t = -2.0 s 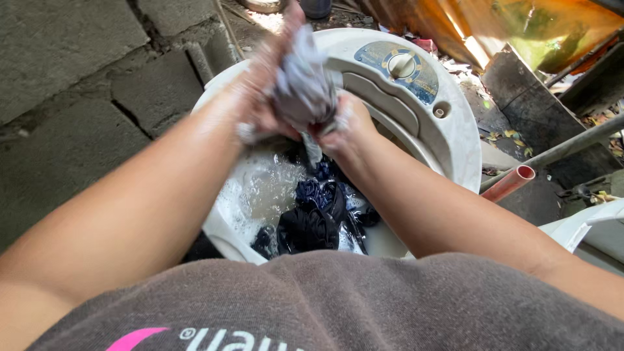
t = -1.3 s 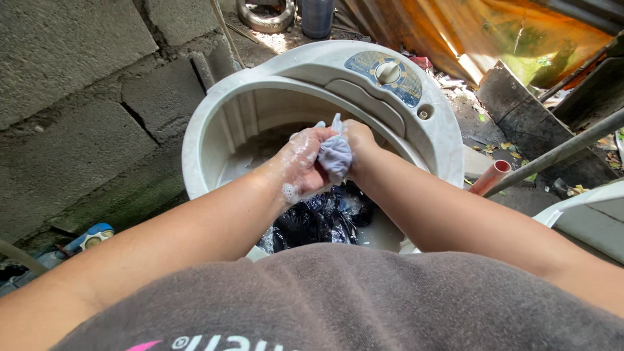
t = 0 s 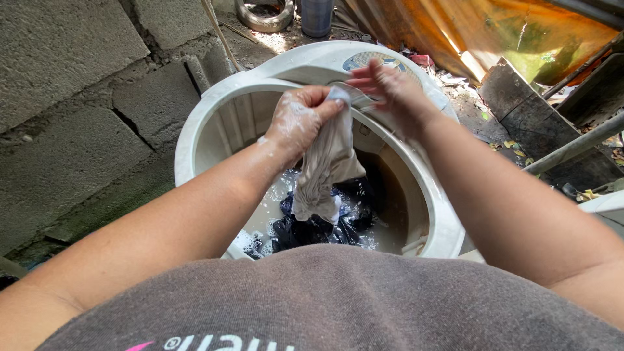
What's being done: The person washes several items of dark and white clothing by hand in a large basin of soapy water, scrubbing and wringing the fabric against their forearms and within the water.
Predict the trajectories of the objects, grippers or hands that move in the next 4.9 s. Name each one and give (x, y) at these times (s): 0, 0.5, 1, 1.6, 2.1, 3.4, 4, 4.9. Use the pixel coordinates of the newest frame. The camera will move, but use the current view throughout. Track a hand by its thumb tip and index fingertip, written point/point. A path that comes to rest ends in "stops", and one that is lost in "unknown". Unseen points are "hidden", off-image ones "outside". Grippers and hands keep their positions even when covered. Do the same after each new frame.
white garment: (327, 156) (330, 107) (331, 180) (309, 151) (328, 183) (337, 183) (308, 181) (332, 112)
left hand: (340, 101)/(343, 100) (297, 89)/(276, 107) (351, 101)/(357, 121) (306, 67)/(311, 83) (325, 99)/(345, 116) (297, 106)/(332, 126) (302, 98)/(325, 121) (323, 129)/(315, 131)
right hand: (372, 76)/(368, 78) (397, 17)/(388, 21) (310, 69)/(319, 88) (340, 97)/(319, 91) (301, 81)/(311, 98) (307, 80)/(319, 92) (264, 121)/(263, 124) outside

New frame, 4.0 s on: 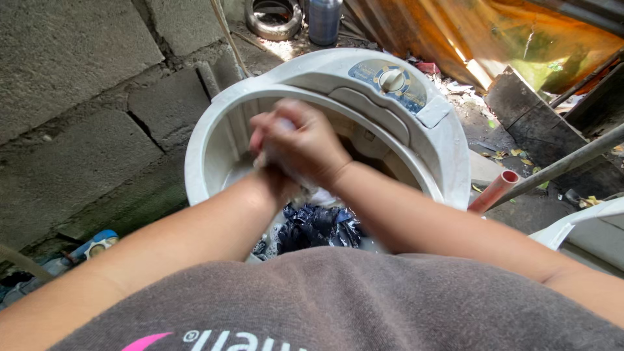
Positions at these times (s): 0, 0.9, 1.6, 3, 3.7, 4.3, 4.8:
white garment: (310, 187) (333, 120) (328, 181) (379, 139) (333, 182) (297, 146) (328, 151)
left hand: (305, 107)/(328, 130) (325, 136)/(317, 139) (310, 87)/(333, 116) (351, 78)/(358, 116) (352, 146)/(357, 166) (252, 81)/(289, 109) (309, 87)/(335, 109)
right hand: (268, 128)/(268, 132) (396, 8)/(372, 12) (280, 104)/(293, 95) (450, 79)/(432, 75) (307, 84)/(319, 99) (325, 114)/(324, 108) (397, 112)/(413, 97)

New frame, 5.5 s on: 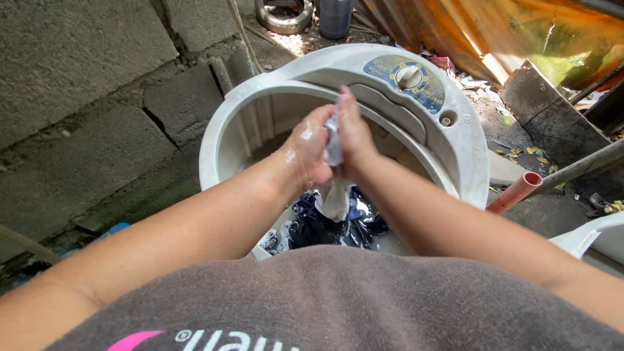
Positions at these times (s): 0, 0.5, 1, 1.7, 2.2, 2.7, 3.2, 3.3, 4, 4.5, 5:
white garment: (334, 171) (318, 188) (326, 143) (329, 170) (335, 160) (327, 197) (305, 171) (327, 170) (343, 95) (333, 173) (328, 146)
left hand: (332, 103)/(355, 113) (331, 107)/(348, 118) (307, 89)/(337, 101) (300, 82)/(341, 87) (327, 97)/(359, 103) (329, 141)/(339, 121) (301, 105)/(328, 114) (321, 106)/(345, 122) (323, 121)/(332, 120) (331, 77)/(352, 99) (345, 120)/(350, 112)
right hand: (345, 101)/(333, 100) (339, 108)/(333, 110) (421, 81)/(434, 56) (274, 82)/(290, 90) (307, 82)/(322, 84) (282, 119)/(300, 107) (266, 101)/(279, 109) (292, 83)/(304, 87) outside/(368, 5) (297, 64)/(314, 78) (322, 43)/(320, 59)

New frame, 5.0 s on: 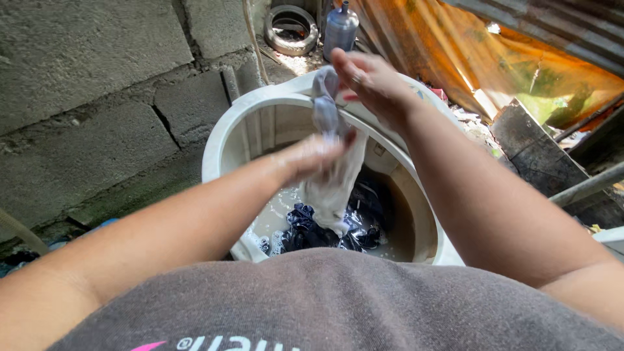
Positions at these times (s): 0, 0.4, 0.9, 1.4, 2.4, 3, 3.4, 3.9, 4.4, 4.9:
white garment: (333, 161) (308, 185) (331, 183) (319, 166) (321, 170) (331, 136) (350, 187) (316, 181) (328, 135) (336, 205)
left hand: (352, 137)/(356, 131) (281, 83)/(322, 97) (315, 90)/(360, 117) (289, 77)/(341, 124) (277, 118)/(322, 146) (281, 55)/(349, 83) (323, 115)/(351, 128) (305, 125)/(311, 145) (273, 37)/(354, 74) (333, 122)/(342, 119)
right hand: (336, 67)/(332, 81) (292, 112)/(294, 112) (316, 105)/(333, 118) (346, 114)/(330, 107) (357, 94)/(347, 108) (352, 134)/(342, 130) (298, 119)/(309, 129) (334, 111)/(341, 125) (357, 63)/(340, 75) (299, 106)/(304, 107)

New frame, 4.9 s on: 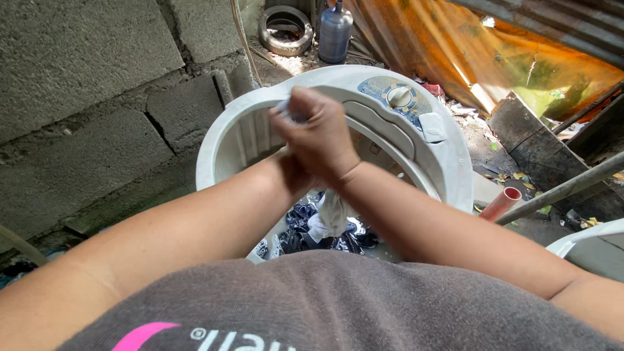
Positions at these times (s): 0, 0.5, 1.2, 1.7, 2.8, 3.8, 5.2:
white garment: (331, 205) (318, 164) (326, 207) (326, 148) (317, 159) (331, 171) (314, 195)
left hand: (329, 122)/(338, 118) (313, 84)/(318, 105) (322, 100)/(348, 114) (319, 62)/(345, 95) (338, 78)/(339, 97) (333, 136)/(350, 152) (308, 112)/(345, 129)
right hand: (294, 106)/(299, 107) (304, 113)/(310, 109) (283, 99)/(304, 110) (342, 89)/(324, 93) (334, 68)/(319, 79) (299, 66)/(319, 80) (286, 118)/(294, 124)

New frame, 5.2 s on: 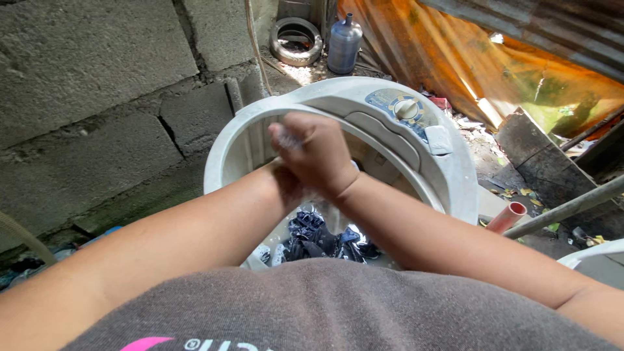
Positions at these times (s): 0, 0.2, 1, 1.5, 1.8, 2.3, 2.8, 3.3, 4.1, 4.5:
white garment: (320, 200) (334, 173) (335, 222) (334, 182) (330, 161) (329, 189) (330, 169) (329, 149) (328, 166) (327, 135)
left hand: (316, 118)/(351, 135) (304, 94)/(346, 115) (324, 117)/(345, 125) (330, 127)/(352, 143) (317, 87)/(342, 117) (308, 116)/(332, 137) (342, 98)/(339, 122) (297, 90)/(317, 108) (336, 143)/(356, 174) (291, 63)/(329, 84)
right hand: (294, 123)/(302, 129) (337, 99)/(337, 111) (291, 105)/(296, 122) (317, 78)/(332, 97) (345, 82)/(332, 86) (292, 116)/(298, 126) (335, 97)/(327, 98) (352, 67)/(336, 75) (336, 75)/(348, 91) (356, 111)/(352, 116)

